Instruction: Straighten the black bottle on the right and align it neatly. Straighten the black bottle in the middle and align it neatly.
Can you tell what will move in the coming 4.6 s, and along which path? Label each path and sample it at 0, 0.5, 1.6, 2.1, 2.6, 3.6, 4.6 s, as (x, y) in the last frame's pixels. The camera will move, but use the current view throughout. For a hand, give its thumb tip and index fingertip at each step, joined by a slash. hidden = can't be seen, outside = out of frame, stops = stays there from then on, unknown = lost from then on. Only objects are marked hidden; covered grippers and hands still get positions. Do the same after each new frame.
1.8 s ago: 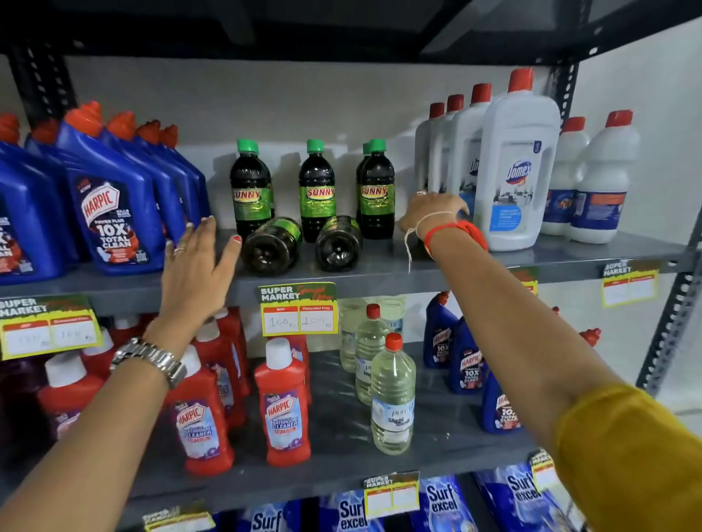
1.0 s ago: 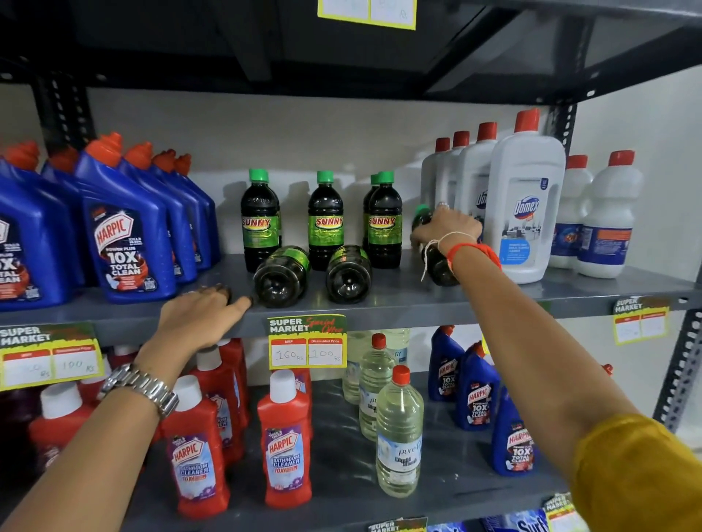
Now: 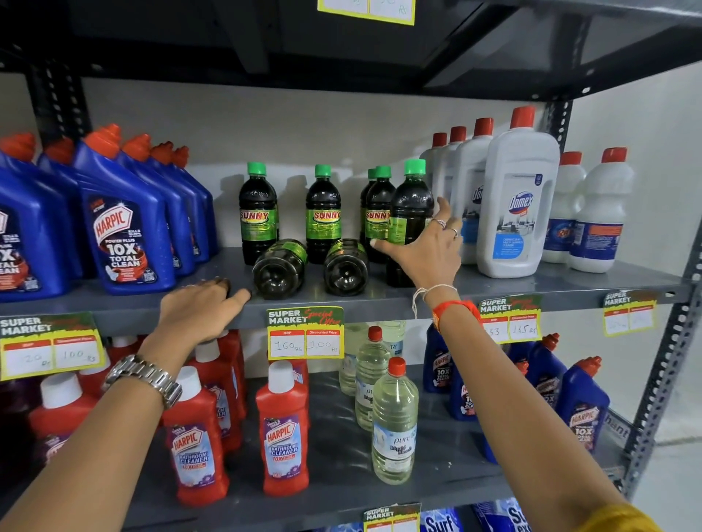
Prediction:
black Sunny bottle with green cap: (346, 265) (346, 265) (346, 265) (346, 265) (345, 265) (335, 227) (338, 228)
left hand: (242, 290)/(223, 302) (234, 305)/(234, 293) (231, 306)/(232, 294) (241, 290)/(230, 291) (246, 287)/(227, 291) (245, 288)/(225, 300) (244, 289)/(224, 301)
right hand: (373, 242)/(440, 202) (397, 258)/(419, 232) (382, 250)/(418, 233) (378, 204)/(418, 180) (316, 259)/(334, 256) (310, 238)/(358, 190) (311, 247)/(358, 225)

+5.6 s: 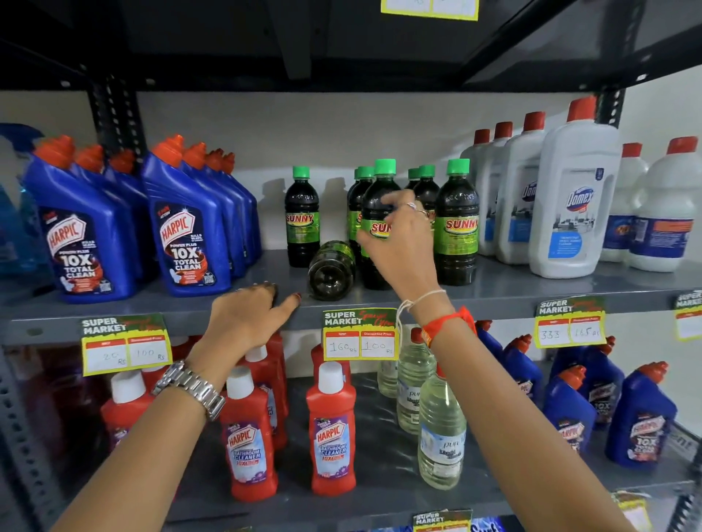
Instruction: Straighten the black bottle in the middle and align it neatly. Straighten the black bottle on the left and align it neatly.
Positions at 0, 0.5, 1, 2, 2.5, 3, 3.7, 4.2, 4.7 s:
black Sunny bottle with green cap: (331, 270) (329, 260) (326, 251) (295, 229) (298, 227) stops
left hand: (298, 291)/(278, 290) (283, 299)/(260, 301) (283, 299)/(260, 304) (285, 301)/(264, 309) (285, 300)/(263, 303) (285, 300)/(265, 289) (288, 297)/(264, 283) (320, 274)/(301, 260) (313, 274)/(302, 258)

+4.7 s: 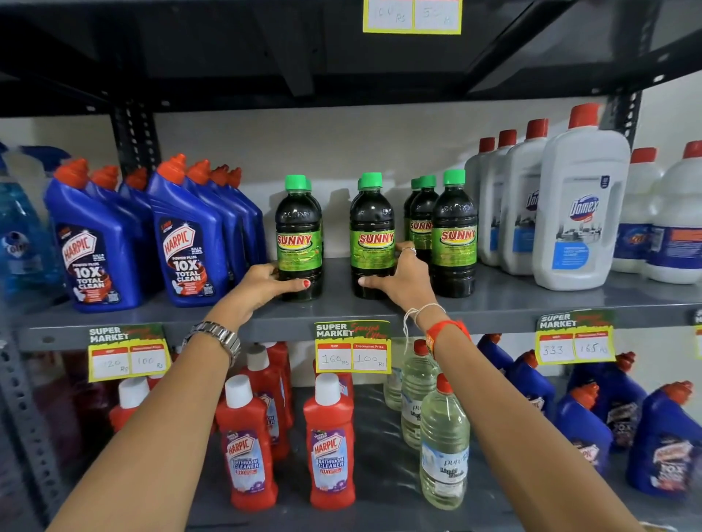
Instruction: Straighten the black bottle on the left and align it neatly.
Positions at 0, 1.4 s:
left hand: (308, 285)/(299, 269) (305, 317)/(271, 322)
right hand: (359, 281)/(394, 251) (428, 270)/(464, 253)

